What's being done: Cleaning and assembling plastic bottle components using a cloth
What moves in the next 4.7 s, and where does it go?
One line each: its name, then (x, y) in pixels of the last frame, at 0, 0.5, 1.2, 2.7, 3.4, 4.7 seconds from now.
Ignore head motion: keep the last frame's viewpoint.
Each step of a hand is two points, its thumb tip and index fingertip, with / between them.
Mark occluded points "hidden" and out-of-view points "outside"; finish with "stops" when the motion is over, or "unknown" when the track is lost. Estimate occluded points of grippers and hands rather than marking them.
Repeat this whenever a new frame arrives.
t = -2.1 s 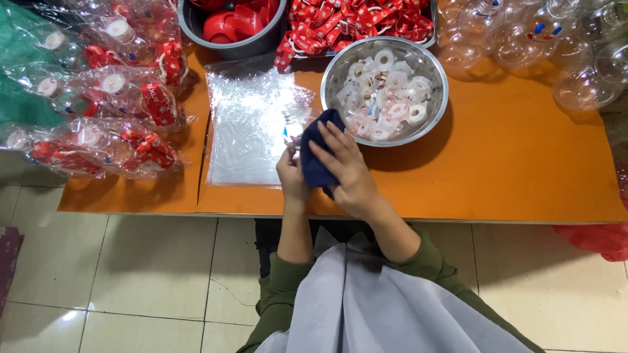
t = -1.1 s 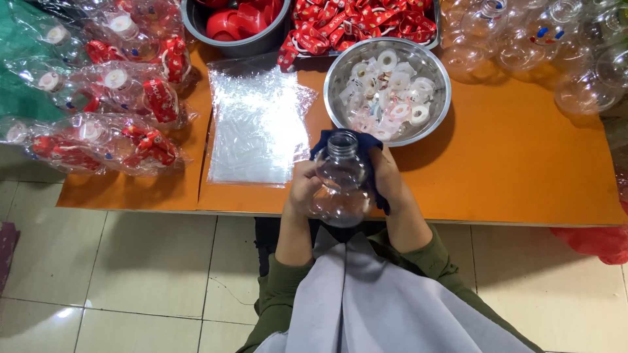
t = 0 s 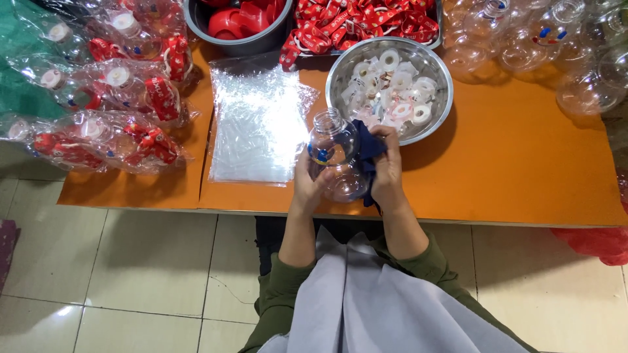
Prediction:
clear plastic bottle with cartoon face: (337, 159) (318, 145) (336, 153) (298, 138) (300, 123) (318, 139)
dark blue cloth: (368, 152) (347, 157) (368, 157) (329, 161) (371, 148) (380, 161)
left hand: (336, 177)/(330, 142) (325, 160)/(320, 136) (304, 178)/(321, 143) (276, 148)/(303, 138) (295, 138)/(282, 132) (310, 155)/(287, 125)
right hand: (376, 148)/(368, 134) (344, 160)/(342, 154) (389, 152)/(363, 147) (324, 184)/(312, 175) (388, 161)/(383, 164) (355, 175)/(355, 174)

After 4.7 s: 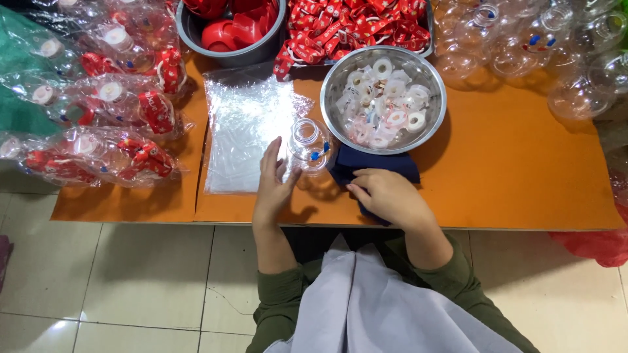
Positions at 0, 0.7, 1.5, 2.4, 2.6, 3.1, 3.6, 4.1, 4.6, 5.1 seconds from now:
dark blue cloth: (375, 169) (375, 185) (375, 185) (375, 185) (375, 185) (375, 185) (375, 185) (375, 185) (365, 183) (383, 195)
red plastic bottle shell with prongs: hidden hidden (234, 19) (230, 13) (231, 12) (239, 21) (304, 146) (296, 175) (287, 177) (300, 181)
left hand: (304, 167)/(281, 137) (254, 61)/(251, 54) (261, 28)/(263, 28) (211, 16)/(222, 22) (203, 10)/(221, 18) (201, 10)/(223, 9) (239, 145)/(284, 108) (246, 172)/(277, 138) (245, 188)/(265, 146) (251, 187)/(287, 150)
right hand: (350, 187)/(350, 185) (309, 65)/(322, 79) (277, 35)/(258, 17) (262, 31)/outside (258, 36)/outside (254, 44)/(258, 29) (329, 157)/(333, 146) (378, 162)/(389, 137) (381, 187)/(385, 179) (425, 158)/(423, 167)

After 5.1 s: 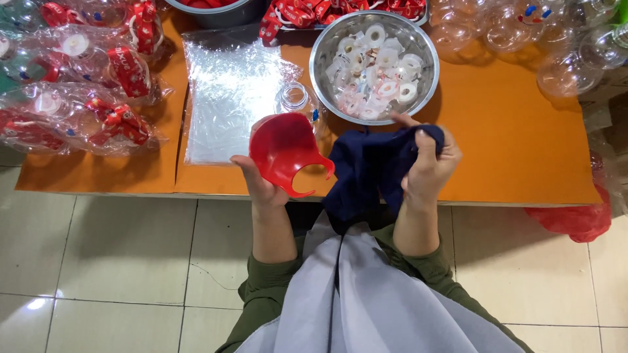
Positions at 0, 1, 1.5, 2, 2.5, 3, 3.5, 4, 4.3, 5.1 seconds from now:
dark blue cloth: (373, 167) (336, 153) (354, 143) (320, 156) (324, 155) (340, 148) (347, 157) (339, 181) (336, 190) (320, 159)
red plastic bottle shell with prongs: (286, 151) (302, 170) (311, 159) (309, 162) (311, 153) (319, 150) (323, 141) (334, 144) (324, 151) (313, 142)
left hand: (234, 155)/(273, 117) (263, 163)/(311, 137) (271, 161)/(304, 126) (275, 166)/(302, 122) (299, 186)/(312, 116) (352, 169)/(322, 132) (286, 195)/(309, 120) (296, 136)/(334, 119) (304, 157)/(329, 124) (292, 157)/(307, 123)
right hand: (417, 128)/(414, 138) (340, 162)/(326, 126) (354, 138)/(364, 114) (323, 173)/(311, 148) (318, 146)/(316, 138) (322, 152)/(323, 142) (325, 169)/(330, 152) (316, 184)/(325, 184) (331, 189)/(328, 191) (322, 176)/(305, 164)

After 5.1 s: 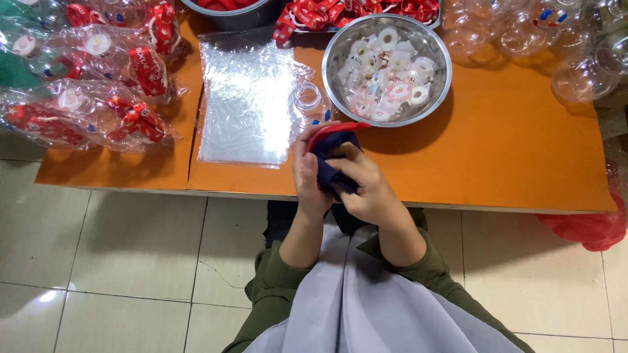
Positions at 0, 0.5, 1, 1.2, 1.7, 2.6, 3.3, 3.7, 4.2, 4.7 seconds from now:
dark blue cloth: (333, 162) (315, 165) (311, 159) (318, 148) (350, 131) (344, 143) (327, 151) (330, 156) (336, 148) (337, 142)
red plastic bottle shell with prongs: (326, 145) (310, 146) (303, 145) (311, 141) (316, 148) (325, 141) (314, 145) (323, 140) (320, 146) (321, 146)
left hand: (306, 159)/(320, 126) (286, 154)/(304, 126) (277, 152)/(295, 122) (290, 149)/(300, 120) (293, 150)/(299, 123) (310, 149)/(320, 122) (273, 159)/(304, 126) (298, 146)/(316, 124) (294, 149)/(308, 126) (288, 145)/(313, 128)
right hand: (334, 179)/(318, 166) (323, 180)/(314, 168) (319, 175)/(309, 164) (320, 159)/(316, 150) (345, 128)/(346, 126) (337, 132)/(337, 130) (327, 162)/(319, 151) (323, 147)/(322, 142) (327, 146)/(331, 138) (310, 157)/(317, 150)

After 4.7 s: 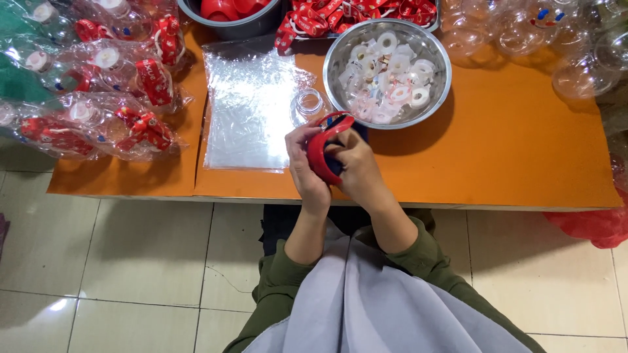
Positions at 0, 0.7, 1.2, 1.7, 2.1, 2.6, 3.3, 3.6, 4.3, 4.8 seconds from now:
dark blue cloth: (341, 145) (376, 143) (388, 140) (359, 158) (374, 132) (380, 139) (379, 133) (388, 127) (375, 132) (364, 139)
red plastic bottle shell with prongs: (325, 150) (331, 138) (313, 131) (337, 131) (336, 135) (347, 146) (359, 163) (355, 145) (342, 121) (329, 118)
left hand: (292, 150)/(316, 133) (309, 148)/(303, 110) (284, 144)/(300, 134) (325, 150)/(338, 141) (326, 153)/(340, 144) (333, 157)/(346, 178) (355, 161)/(351, 177) (341, 146)/(360, 161) (324, 163)/(357, 128) (308, 176)/(327, 123)
right hand: (314, 161)/(321, 154) (336, 161)/(344, 144) (415, 111)/(410, 126) (349, 144)/(363, 113) (369, 126)/(363, 100) (378, 128)/(370, 108) (366, 125)/(370, 140) (379, 115)/(372, 104) (359, 153)/(355, 121) (349, 163)/(349, 126)

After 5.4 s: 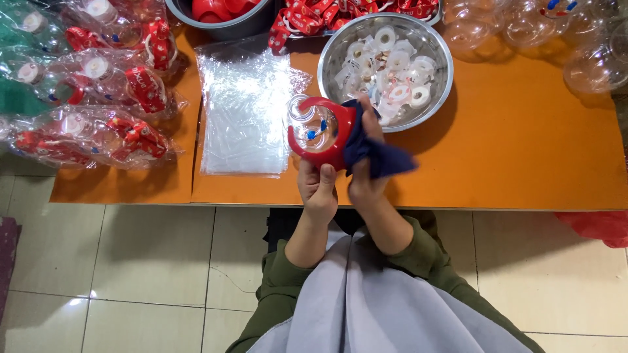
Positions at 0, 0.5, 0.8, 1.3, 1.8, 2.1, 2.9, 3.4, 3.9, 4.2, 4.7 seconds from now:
dark blue cloth: (373, 150) (392, 144) (375, 146) (353, 171) (356, 168) (374, 153) (376, 153) (366, 160) (371, 164) (363, 176) (367, 158)
red plastic bottle shell with prongs: (327, 135) (337, 149) (342, 154) (301, 156) (301, 146) (324, 155) (334, 163) (335, 172) (333, 178) (337, 188) (334, 178)
left hand: (327, 164)/(324, 139) (319, 171)/(331, 151) (339, 175)/(341, 127) (314, 202)/(293, 136) (317, 168)/(281, 115) (349, 172)/(310, 121) (324, 150)/(326, 137) (330, 153)/(335, 148) (327, 156)/(329, 153) (334, 166)/(335, 161) (326, 155)/(328, 153)
right hand: (363, 151)/(372, 112) (376, 133)/(385, 120) (389, 117)/(385, 133) (330, 167)/(325, 148) (331, 170)/(323, 142) (358, 145)/(347, 149) (367, 151)/(372, 155) (354, 154)/(348, 142) (342, 161)/(336, 142) (335, 172)/(335, 152) (343, 146)/(352, 161)

